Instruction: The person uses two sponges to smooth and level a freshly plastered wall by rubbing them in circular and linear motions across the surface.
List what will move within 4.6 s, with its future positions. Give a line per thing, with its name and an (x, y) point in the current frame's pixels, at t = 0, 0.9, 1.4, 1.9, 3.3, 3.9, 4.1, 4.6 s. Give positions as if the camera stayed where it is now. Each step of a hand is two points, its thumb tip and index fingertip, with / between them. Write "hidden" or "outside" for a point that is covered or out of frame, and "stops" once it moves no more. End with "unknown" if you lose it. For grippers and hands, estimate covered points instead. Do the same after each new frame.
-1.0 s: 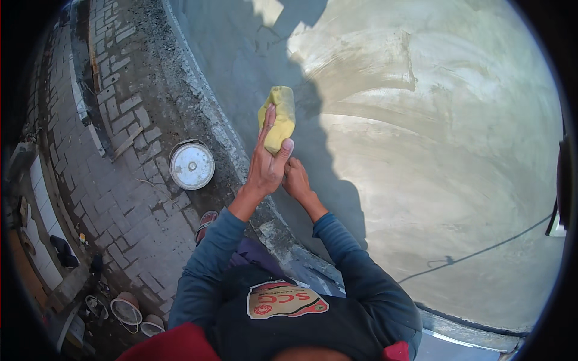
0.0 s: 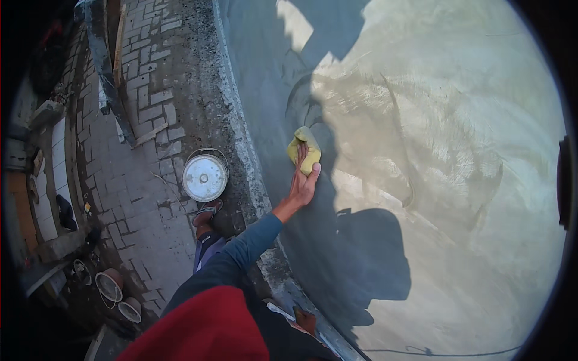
large thick yellow sponge: (304, 150) (295, 71) (360, 24) outside (207, 123) (170, 151) (206, 137) (211, 135)
small thin yellow sponge: hidden (292, 273) (297, 245) (321, 209) hidden hidden (445, 79) (504, 122)
left hand: (315, 134)/(308, 120) (316, 71)/(302, 55) (379, 34)/(364, 2) outside (211, 117)/(217, 114) (170, 135)/(183, 140) (196, 125)/(207, 130) (202, 119)/(218, 124)
right hand: (296, 307)/(299, 308) (293, 272)/(294, 265) (297, 246)/(300, 236) (322, 217)/(325, 201) unknown

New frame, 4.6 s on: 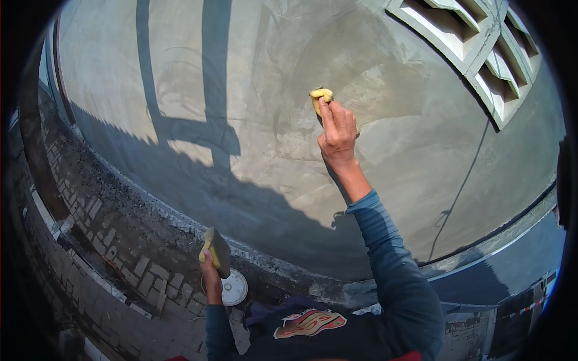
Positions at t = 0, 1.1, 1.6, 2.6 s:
large thick yellow sponge: (216, 252) (359, 130) (257, 197) (295, 258)
small thin yellow sponge: (327, 107) (488, 169) (372, 165) (529, 142)
left hand: (204, 248)/(212, 243) (367, 154)/(370, 126) (252, 194)/(249, 187) (290, 253)/(294, 248)
right hand: (335, 123)/(327, 101) (487, 171)/(495, 161) (371, 167)/(370, 160) (521, 152)/(529, 133)

